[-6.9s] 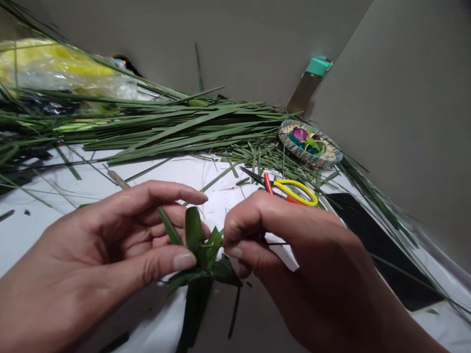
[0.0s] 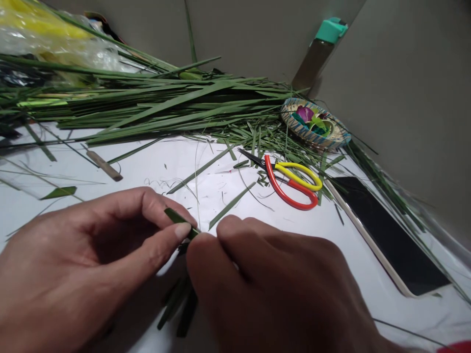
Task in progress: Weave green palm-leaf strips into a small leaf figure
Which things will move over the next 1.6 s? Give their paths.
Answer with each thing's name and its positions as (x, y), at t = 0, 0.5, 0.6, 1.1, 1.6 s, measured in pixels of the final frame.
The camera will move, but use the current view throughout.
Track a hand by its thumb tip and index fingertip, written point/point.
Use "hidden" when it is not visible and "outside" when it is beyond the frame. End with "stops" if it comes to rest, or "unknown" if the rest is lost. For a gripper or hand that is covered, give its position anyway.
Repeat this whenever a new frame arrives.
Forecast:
woven green palm-leaf figure: (184, 245) (189, 245) (190, 245) (195, 245) (197, 248)

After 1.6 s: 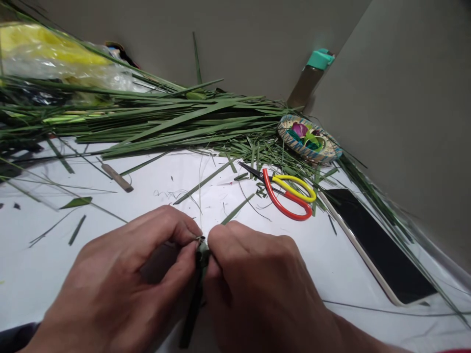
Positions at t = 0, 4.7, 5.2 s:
woven green palm-leaf figure: (202, 255) (203, 271) (202, 247)
right hand: (224, 263)/(211, 276) (219, 251)/(211, 281) (246, 228)/(233, 241)

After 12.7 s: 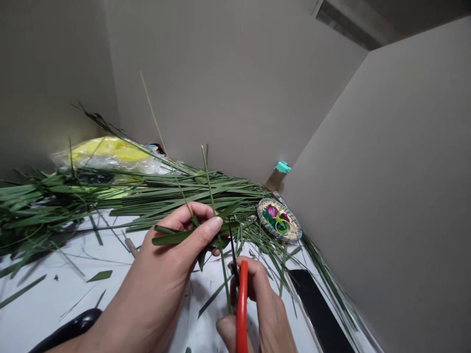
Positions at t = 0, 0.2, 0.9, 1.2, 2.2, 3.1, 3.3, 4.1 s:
woven green palm-leaf figure: (205, 235) (206, 234) (208, 238) (215, 242) (218, 248) (224, 253) (226, 253) (233, 260)
scissors with red and yellow handles: (241, 289) (245, 285) (268, 297) (287, 302) (293, 311) (302, 309) (304, 314) (314, 328)
left hand: (225, 215)/(216, 222) (229, 218)/(219, 226) (232, 220)/(226, 226) (236, 225)/(228, 235) (241, 235)/(233, 245) (246, 241)/(238, 241) (248, 243)/(241, 241) (265, 236)/(249, 225)
right hand: (222, 312)/(231, 271) (230, 306)/(235, 261) (264, 315)/(251, 309) (288, 321)/(283, 337) (280, 322)/(288, 342) (291, 317)/outside (299, 331)/(299, 348) (291, 325)/(287, 330)

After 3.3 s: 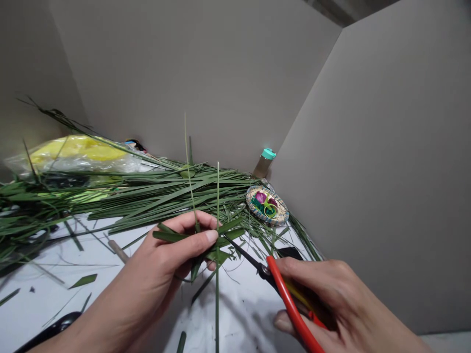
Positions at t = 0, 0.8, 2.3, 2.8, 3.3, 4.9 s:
woven green palm-leaf figure: (204, 241) (210, 247) hidden hidden (212, 258) (176, 220)
scissors with red and yellow handles: (281, 286) (284, 297) (249, 289) (243, 294) (252, 288) outside
left hand: (225, 229)/(220, 228) (239, 220)/(228, 212) unknown
right hand: (278, 302)/(278, 316) (267, 298)/(267, 303) (239, 304)/(240, 269) (233, 299)/(229, 284) (252, 282)/(242, 273) (140, 281)/(154, 323)

